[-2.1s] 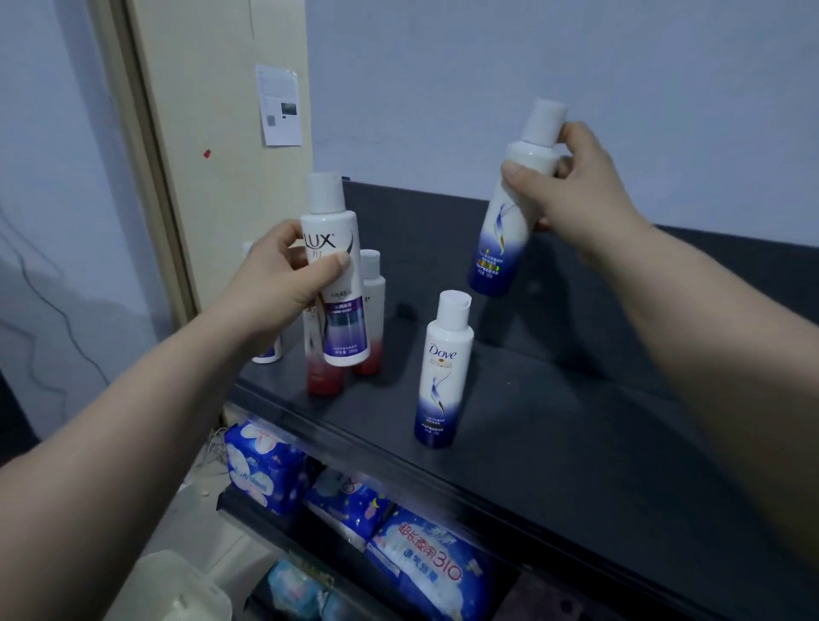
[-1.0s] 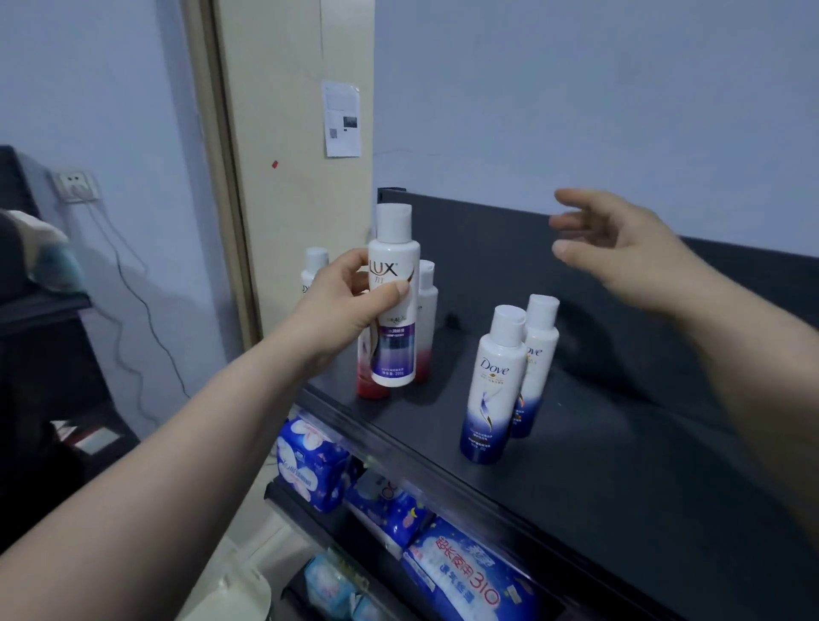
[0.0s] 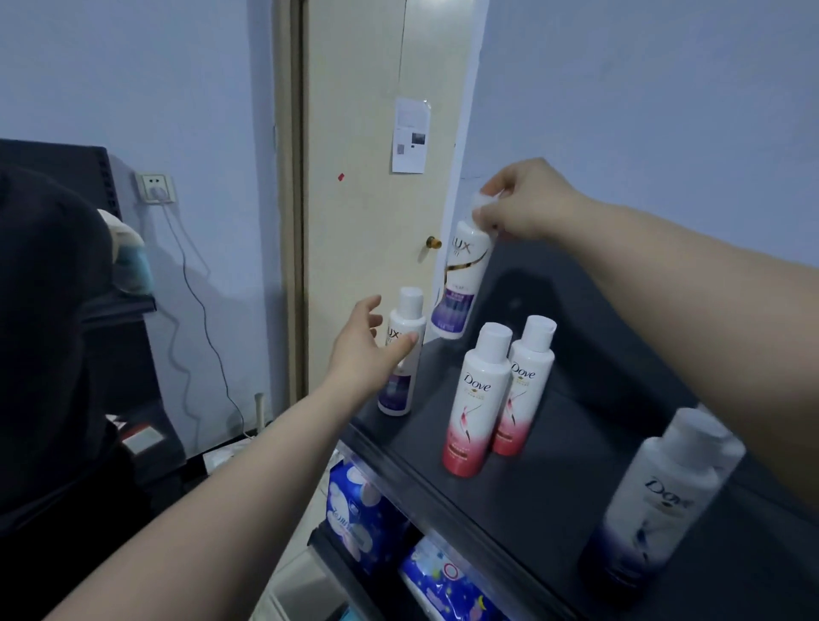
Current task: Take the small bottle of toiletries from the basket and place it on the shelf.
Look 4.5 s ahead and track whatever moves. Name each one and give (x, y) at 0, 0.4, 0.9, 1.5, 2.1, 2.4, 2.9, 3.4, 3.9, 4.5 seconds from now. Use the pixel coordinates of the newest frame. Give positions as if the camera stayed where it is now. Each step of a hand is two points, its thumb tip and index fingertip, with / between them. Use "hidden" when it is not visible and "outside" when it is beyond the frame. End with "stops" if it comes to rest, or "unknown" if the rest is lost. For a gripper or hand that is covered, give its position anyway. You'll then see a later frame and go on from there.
small white and purple Lux bottle: (463, 269) (442, 338) (439, 343) (450, 380) (450, 380) hidden hidden hidden hidden hidden
left hand: (414, 332)/(378, 293) (410, 362)/(397, 331) (412, 359)/(391, 325) (524, 282)/(502, 227) unknown
right hand: (476, 216)/(481, 204) (450, 296)/(462, 287) (445, 299)/(451, 287) (581, 275)/(589, 220) unknown

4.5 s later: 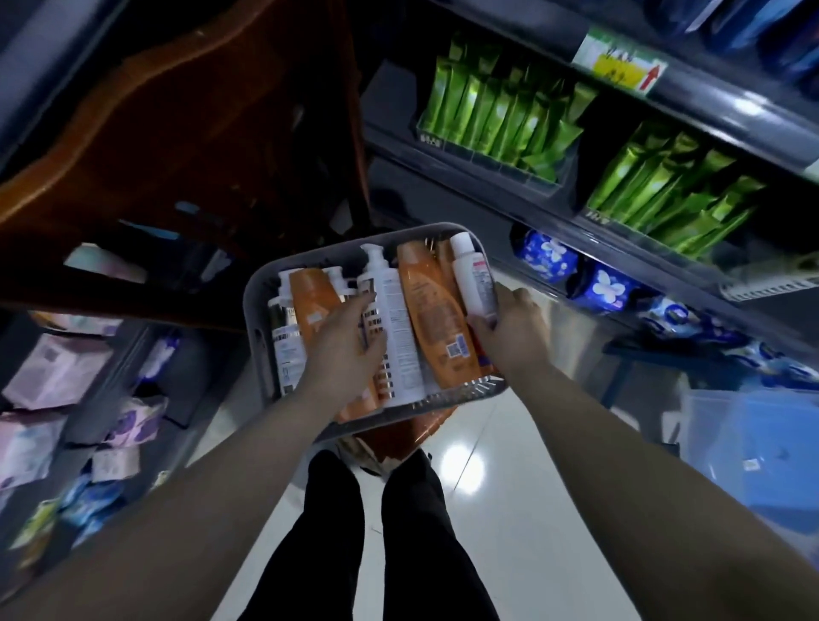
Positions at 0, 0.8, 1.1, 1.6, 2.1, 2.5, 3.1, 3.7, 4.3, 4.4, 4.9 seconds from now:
small white and pink Dove bottle: (475, 284) (465, 281) (446, 293) (351, 299) (331, 314) (306, 321) (201, 354) hidden hidden hidden hidden
large orange shampoo bottle: (436, 314) (436, 314) (436, 314) (429, 312) (434, 315) (441, 323) (303, 323) hidden hidden hidden hidden
left hand: (384, 327)/(376, 291) (402, 318)/(393, 281) (428, 287)/(427, 272) (361, 302)/(336, 275) (342, 318)/(310, 289) (320, 321)/(290, 288) (207, 337)/(216, 315) unknown
right hand: (475, 314)/(491, 287) (465, 310)/(484, 282) (462, 305)/(458, 288) (416, 324)/(442, 291) (410, 335)/(448, 292) (431, 323)/(453, 277) (312, 325)/(307, 268) unknown

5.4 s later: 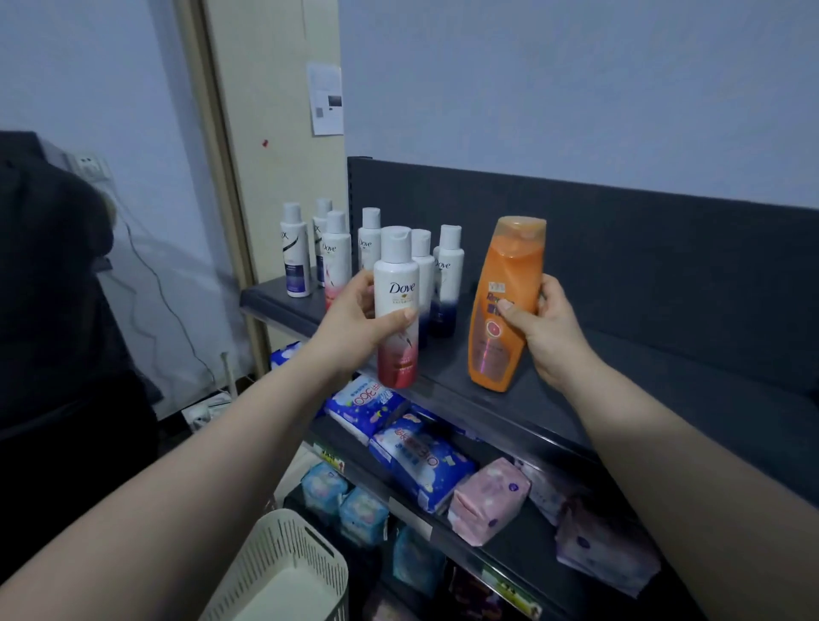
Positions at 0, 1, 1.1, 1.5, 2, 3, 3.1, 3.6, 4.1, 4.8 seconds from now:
small white and pink Dove bottle: (397, 307) (374, 222) (365, 207) (381, 129) (389, 203) (387, 241) (388, 242) (374, 225) stops
large orange shampoo bottle: (505, 303) (473, 309) stops
left hand: (413, 314)/(401, 282) (402, 245)/(390, 212) (392, 219)/(382, 194) (321, 192)/(319, 167) (339, 222)/(340, 201) (342, 228)/(342, 206) (341, 227)/(340, 205) (339, 231)/(339, 210) (339, 234)/(339, 210) (449, 197)/(453, 164)
right hand: (499, 305)/(516, 279) (374, 171)/(375, 144) (365, 154)/(366, 136) (388, 76)/(388, 60) (392, 174)/(395, 166) (387, 216)/(392, 212) (383, 214)/(392, 209) (364, 216)/(364, 214) (364, 193)/(364, 194) (480, 162)/(487, 145)

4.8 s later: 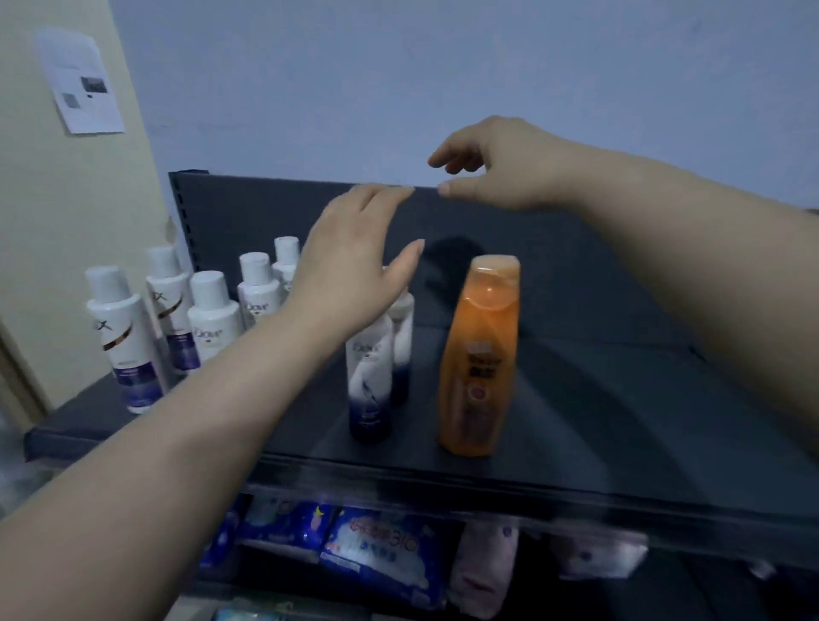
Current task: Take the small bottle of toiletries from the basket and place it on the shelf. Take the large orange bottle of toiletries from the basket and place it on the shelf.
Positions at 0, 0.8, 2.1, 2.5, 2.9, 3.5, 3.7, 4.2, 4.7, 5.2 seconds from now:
left hand: (414, 239)/(402, 191) outside outside outside outside outside outside outside outside outside
right hand: (439, 186)/(430, 160) outside unknown

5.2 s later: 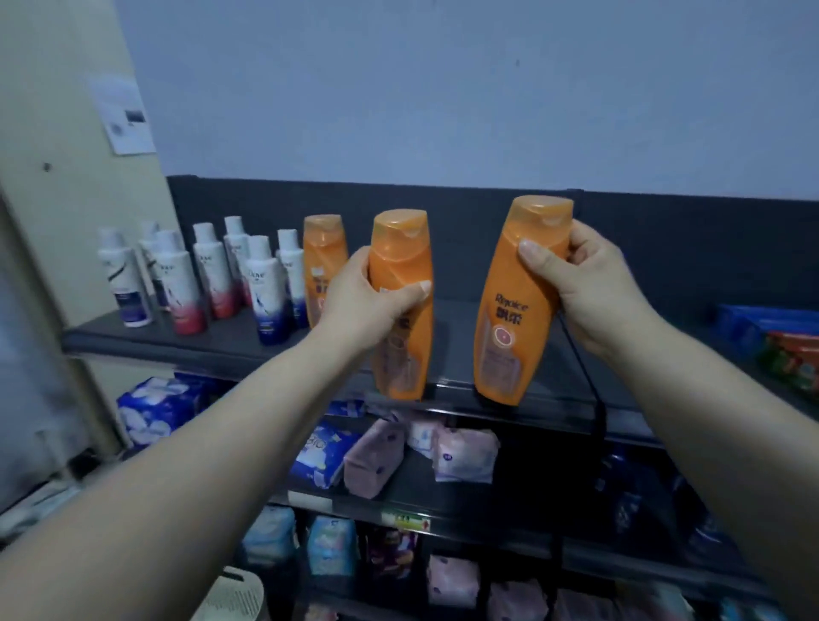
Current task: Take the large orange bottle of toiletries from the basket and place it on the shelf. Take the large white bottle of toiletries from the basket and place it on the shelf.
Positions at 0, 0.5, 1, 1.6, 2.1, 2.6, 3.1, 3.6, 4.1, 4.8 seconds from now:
large orange shampoo bottle: (402, 305) (399, 282) (388, 285) (392, 285) (420, 256) (392, 252) stops
large orange shampoo bottle: (521, 301) (456, 260) (388, 239) (368, 261) stops
left hand: (436, 282)/(406, 257) (416, 264)/(395, 252) (405, 268)/(379, 249) (412, 271)/(383, 250) (381, 252)/(361, 220) (357, 242)/(345, 218) (371, 260)/(363, 231) (436, 332)/(431, 302) (648, 503)/(645, 448) outside
right hand: (518, 243)/(522, 229) (448, 221)/(450, 213) (372, 236)/(373, 220) (401, 201)/(391, 196) (419, 218)/(415, 196) (381, 223)/(377, 201) (406, 225)/(402, 193) (484, 316)/(487, 280) (733, 533)/(750, 472) outside

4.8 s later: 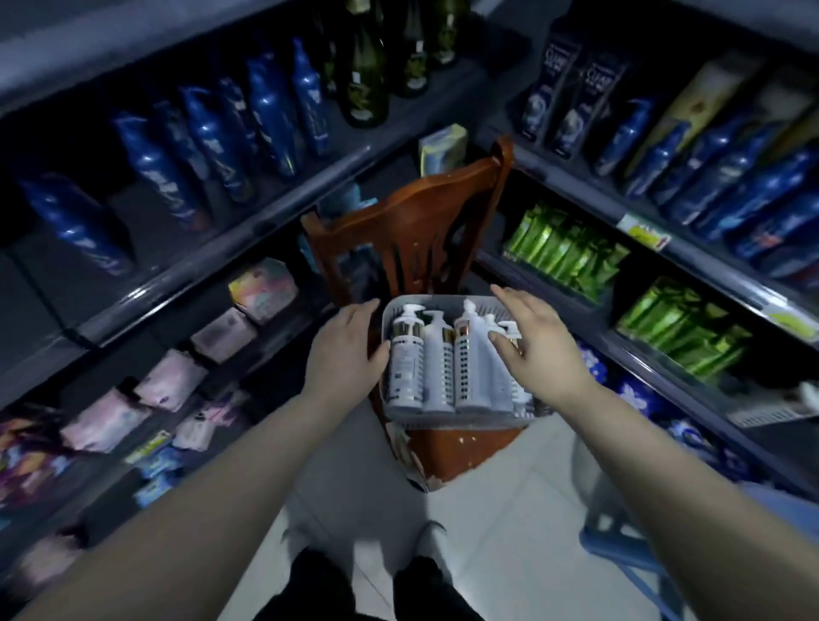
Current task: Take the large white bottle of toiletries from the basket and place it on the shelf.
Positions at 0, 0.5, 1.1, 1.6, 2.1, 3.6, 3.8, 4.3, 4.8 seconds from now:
large white and gold pump bottle: (406, 360) (406, 360) (408, 355) (422, 342) (411, 222) hidden hidden hidden hidden
large white and gold pump bottle: (472, 360) (472, 360) (469, 367) (477, 351) (490, 247) hidden hidden hidden hidden
left hand: (388, 337)/(375, 298) (407, 352)/(401, 322) (426, 355)/(385, 335) (442, 342)/(406, 327) (431, 219)/(393, 195) unknown
right hand: (492, 332)/(495, 287) (475, 360)/(495, 326) (452, 358)/(491, 335) (456, 344)/(490, 320) (487, 259)/(486, 221) unknown

